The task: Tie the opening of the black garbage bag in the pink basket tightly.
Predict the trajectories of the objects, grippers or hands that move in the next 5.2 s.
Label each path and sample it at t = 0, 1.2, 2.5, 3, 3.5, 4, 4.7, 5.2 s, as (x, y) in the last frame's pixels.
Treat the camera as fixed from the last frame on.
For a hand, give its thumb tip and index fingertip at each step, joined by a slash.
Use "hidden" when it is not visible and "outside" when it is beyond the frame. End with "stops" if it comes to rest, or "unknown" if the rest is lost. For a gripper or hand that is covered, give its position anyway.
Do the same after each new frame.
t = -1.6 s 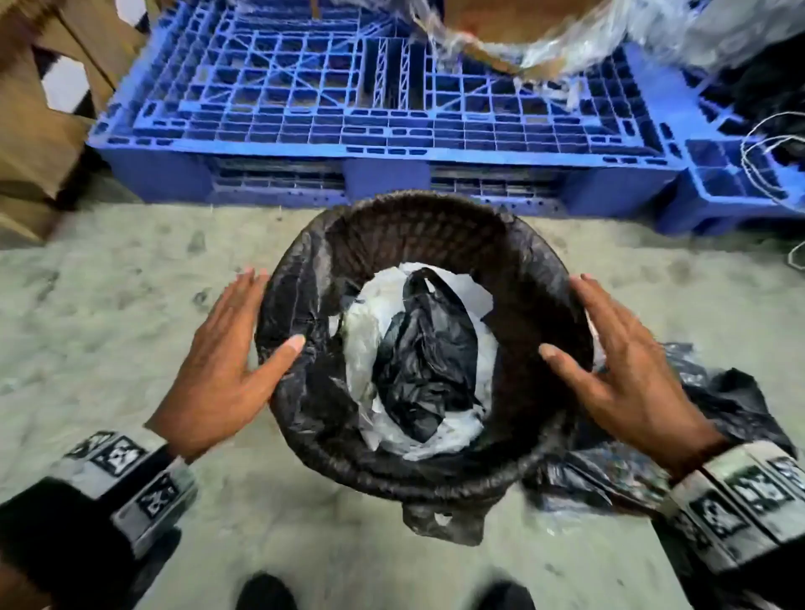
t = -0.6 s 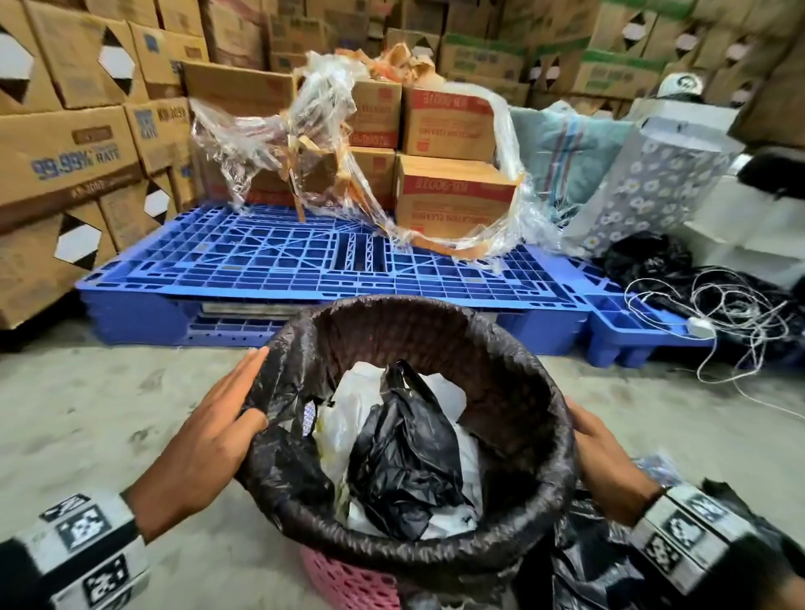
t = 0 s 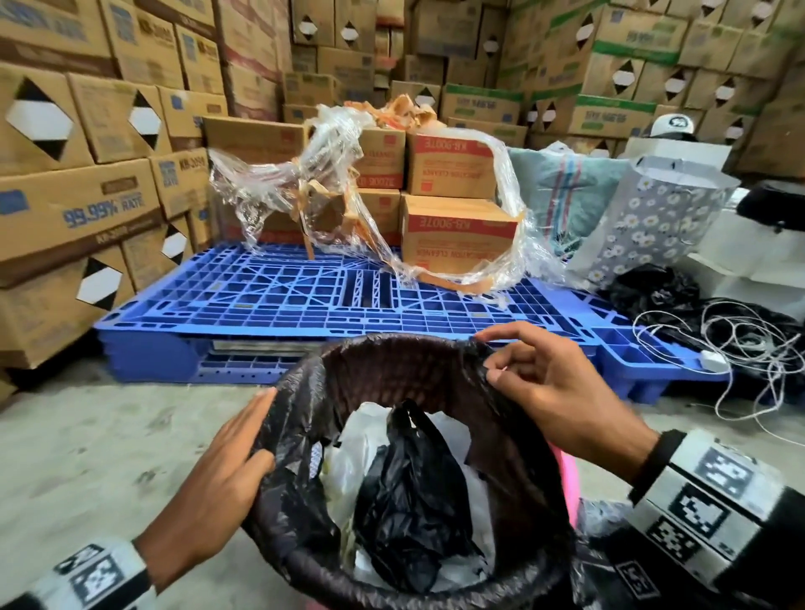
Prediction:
filled black garbage bag: (409, 478) (373, 475) (390, 469) (388, 465) (402, 458) (397, 463) (398, 472) (399, 477)
left hand: (273, 449)/(287, 381) (375, 330)/(368, 320) (348, 319)/(341, 312) (385, 315)/(381, 344) (426, 319)/(417, 376) (408, 353)/(386, 380) (410, 342)/(394, 376) (369, 358)/(364, 374)
right hand: (488, 372)/(472, 347) (365, 377)/(335, 349) (446, 351)/(452, 371) (431, 349)/(419, 350) (429, 320)/(417, 322) (417, 373)/(408, 368) (428, 373)/(438, 360) (456, 384)/(463, 384)

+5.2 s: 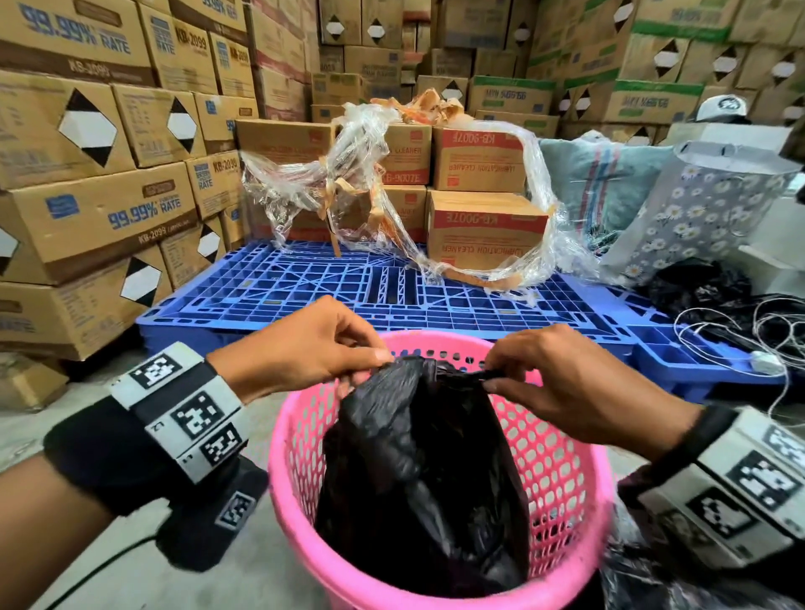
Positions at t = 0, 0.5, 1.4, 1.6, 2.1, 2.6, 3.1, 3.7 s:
filled black garbage bag: (421, 478) (419, 498) (424, 500) (421, 498) (417, 502) (415, 506) (418, 509) (423, 497)
left hand: (391, 357)/(386, 373) (326, 406)/(314, 411) (451, 372)/(444, 405) (439, 372)/(438, 400) (427, 414)/(412, 421) (434, 392)/(428, 411) (424, 390)/(421, 397) (385, 376)/(382, 378)
right hand: (481, 384)/(487, 384) (597, 429)/(614, 432) (460, 344)/(452, 338) (439, 411)/(423, 404) (435, 422)/(423, 426) (439, 401)/(434, 401) (442, 400)/(442, 406) (490, 395)/(496, 403)

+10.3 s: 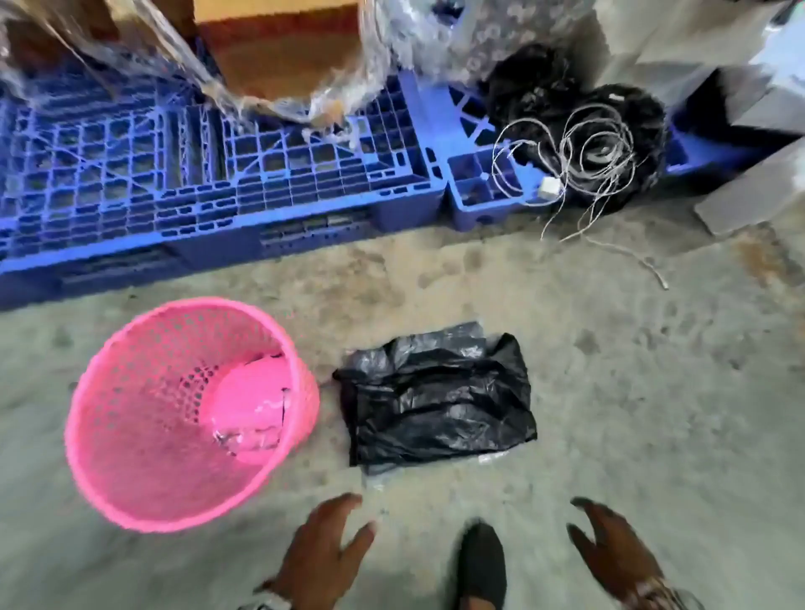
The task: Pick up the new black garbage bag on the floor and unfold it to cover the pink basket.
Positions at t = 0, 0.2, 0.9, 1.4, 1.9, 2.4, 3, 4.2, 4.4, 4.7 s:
new black garbage bag: (438, 409) (438, 409) (451, 398) (307, 466) (62, 463) (106, 460) (188, 421) (153, 511) (167, 527) (191, 513)
clear plastic pack of bags: (421, 355) (421, 355) (443, 441) (434, 461) hidden hidden hidden (274, 507) stops

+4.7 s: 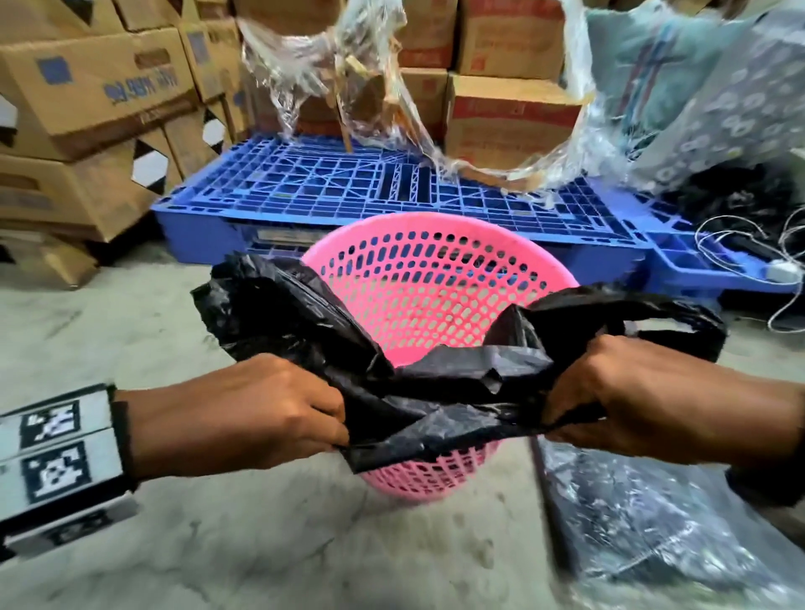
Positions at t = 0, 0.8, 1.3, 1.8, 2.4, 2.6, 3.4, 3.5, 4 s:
pink plastic basket: (434, 352) (434, 352) (434, 352) (434, 352) (435, 336) (442, 335) (436, 361) (438, 359) (405, 350)
new black garbage bag: (447, 384) (459, 343) (447, 334) (439, 338) (432, 331) (443, 330) (446, 339) (443, 341) (400, 328)
left hand: (347, 439)/(340, 447) (309, 350)/(293, 329) (336, 312)/(317, 244) (315, 318)/(319, 237) (308, 291)/(326, 218) (318, 286)/(343, 220) (338, 291)/(305, 218) (329, 334)/(314, 268) (294, 261)/(288, 206)
right hand: (545, 439)/(537, 429) (615, 352)/(595, 336) (569, 309)/(551, 282) (547, 269)/(562, 287) (542, 270)/(552, 265) (544, 268)/(531, 253) (563, 280)/(572, 294) (568, 295)/(574, 311) (517, 321)/(515, 238)

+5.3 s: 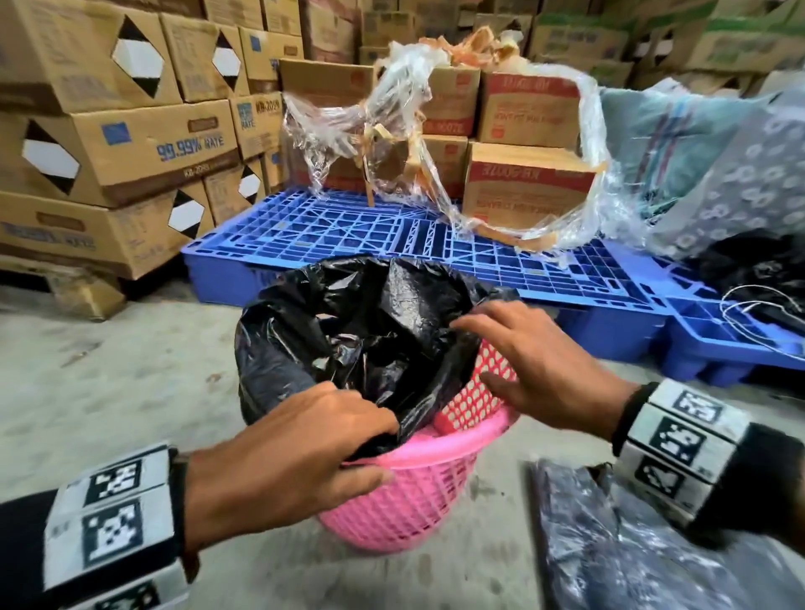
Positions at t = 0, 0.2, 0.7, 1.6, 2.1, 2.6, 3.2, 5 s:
pink plastic basket: (384, 409) (387, 410) (403, 381) (399, 382) (397, 380) (411, 417) (429, 420) (441, 425)
new black garbage bag: (371, 346) (366, 347) (406, 316) (400, 331) (402, 325) (413, 373) (424, 404) (442, 415)
left hand: (396, 486)/(384, 451) (396, 481)/(390, 442) (328, 402)/(330, 370) (324, 398)/(306, 414) (331, 399)/(332, 359) (365, 487)/(323, 450) (327, 346)/(308, 297) (336, 347)/(338, 300)
right hand: (478, 379)/(452, 343) (491, 354)/(480, 353) (491, 408)/(498, 380) (512, 413)/(493, 404) (516, 382)/(507, 354) (538, 444)/(549, 420) (399, 423)/(341, 354) (432, 397)/(390, 357)

